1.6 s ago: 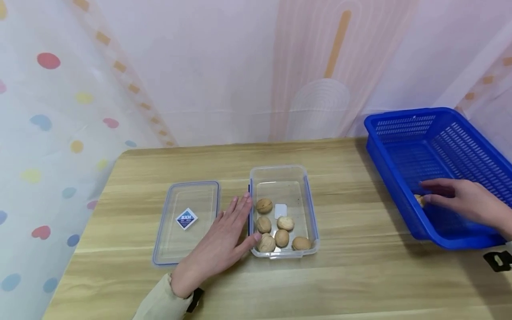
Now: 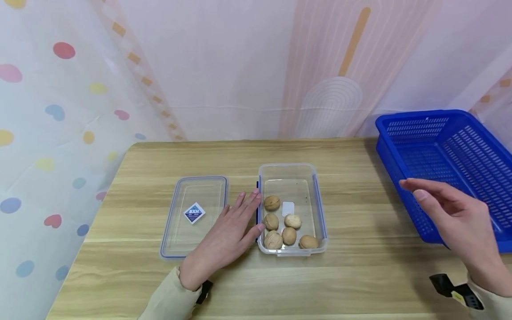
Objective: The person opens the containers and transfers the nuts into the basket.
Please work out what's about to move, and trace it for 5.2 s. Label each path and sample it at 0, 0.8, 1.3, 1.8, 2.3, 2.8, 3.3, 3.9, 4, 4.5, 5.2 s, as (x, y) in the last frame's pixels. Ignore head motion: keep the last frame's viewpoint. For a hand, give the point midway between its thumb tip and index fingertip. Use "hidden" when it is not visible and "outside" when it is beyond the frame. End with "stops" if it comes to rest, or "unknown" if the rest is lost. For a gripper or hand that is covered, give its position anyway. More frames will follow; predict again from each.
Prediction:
right hand: (396, 185) (342, 201) (317, 205) (302, 206) (291, 211) (285, 214) (280, 216) stops

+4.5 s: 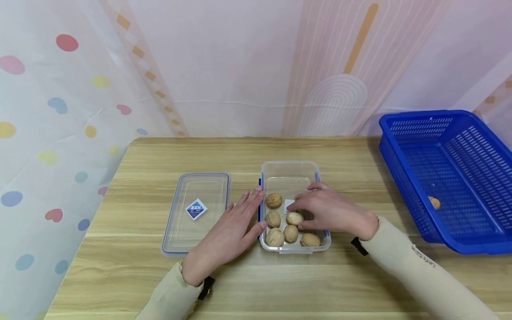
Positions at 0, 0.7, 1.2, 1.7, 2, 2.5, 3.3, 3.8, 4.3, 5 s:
pale walnut: (294, 218) (294, 215) (292, 213) (295, 212) (298, 212) (308, 212) (327, 208) (345, 205) (371, 197) (406, 186)
right hand: (282, 217) (281, 215) (279, 212) (282, 210) (286, 211) (295, 211) (315, 208) (331, 205) (356, 198) (392, 185)

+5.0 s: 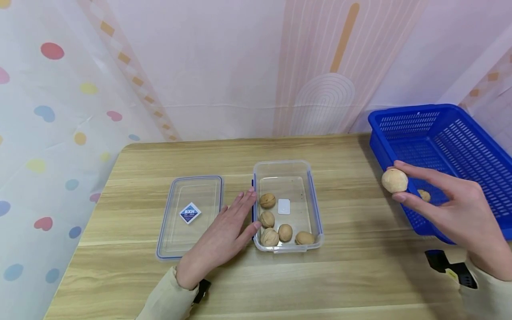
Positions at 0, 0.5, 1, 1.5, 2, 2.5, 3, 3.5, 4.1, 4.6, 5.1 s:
pale walnut: (394, 180) (425, 175) (446, 173) (456, 174) (458, 177) (457, 177) (454, 179) (447, 181) (440, 183) (436, 188) (435, 190)
right hand: (381, 180) (411, 172) (431, 168) (442, 170) (446, 171) (444, 173) (440, 174) (434, 178) (426, 182) (424, 186) (422, 187)

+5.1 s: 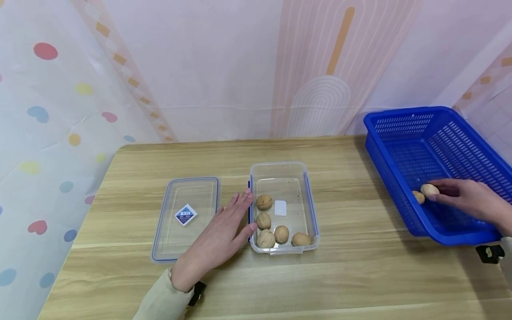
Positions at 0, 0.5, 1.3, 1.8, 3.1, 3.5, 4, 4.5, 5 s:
right hand: (417, 188) (416, 191) (427, 181) (431, 176) (330, 198) (304, 197) (282, 194) (264, 193) (255, 195)

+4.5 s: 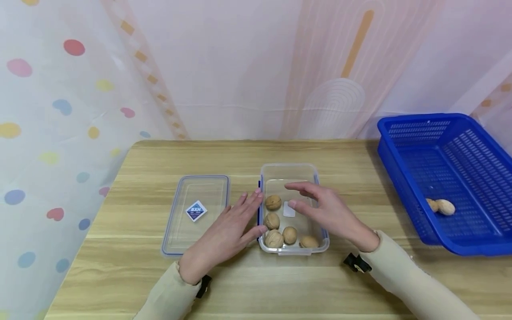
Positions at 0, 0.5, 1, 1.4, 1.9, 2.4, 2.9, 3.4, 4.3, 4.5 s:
brown walnut: (274, 203) (274, 203) (274, 203) (274, 203) (272, 203) (278, 195) (280, 200) (295, 200) (319, 198) (326, 197)
right hand: (275, 193) (264, 195) (259, 194) (259, 198) (260, 201) (265, 194) (269, 197) (282, 198) (307, 196) (314, 195)

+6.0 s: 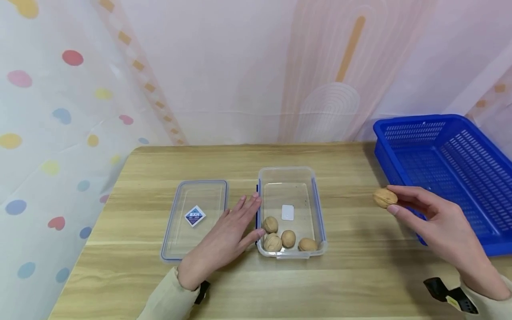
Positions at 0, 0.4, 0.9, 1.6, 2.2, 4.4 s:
brown walnut: (385, 198) (401, 199) (420, 198) (449, 201) (461, 195) (457, 191)
right hand: (373, 197) (390, 195) (412, 196) (438, 197) (452, 194) (446, 187)

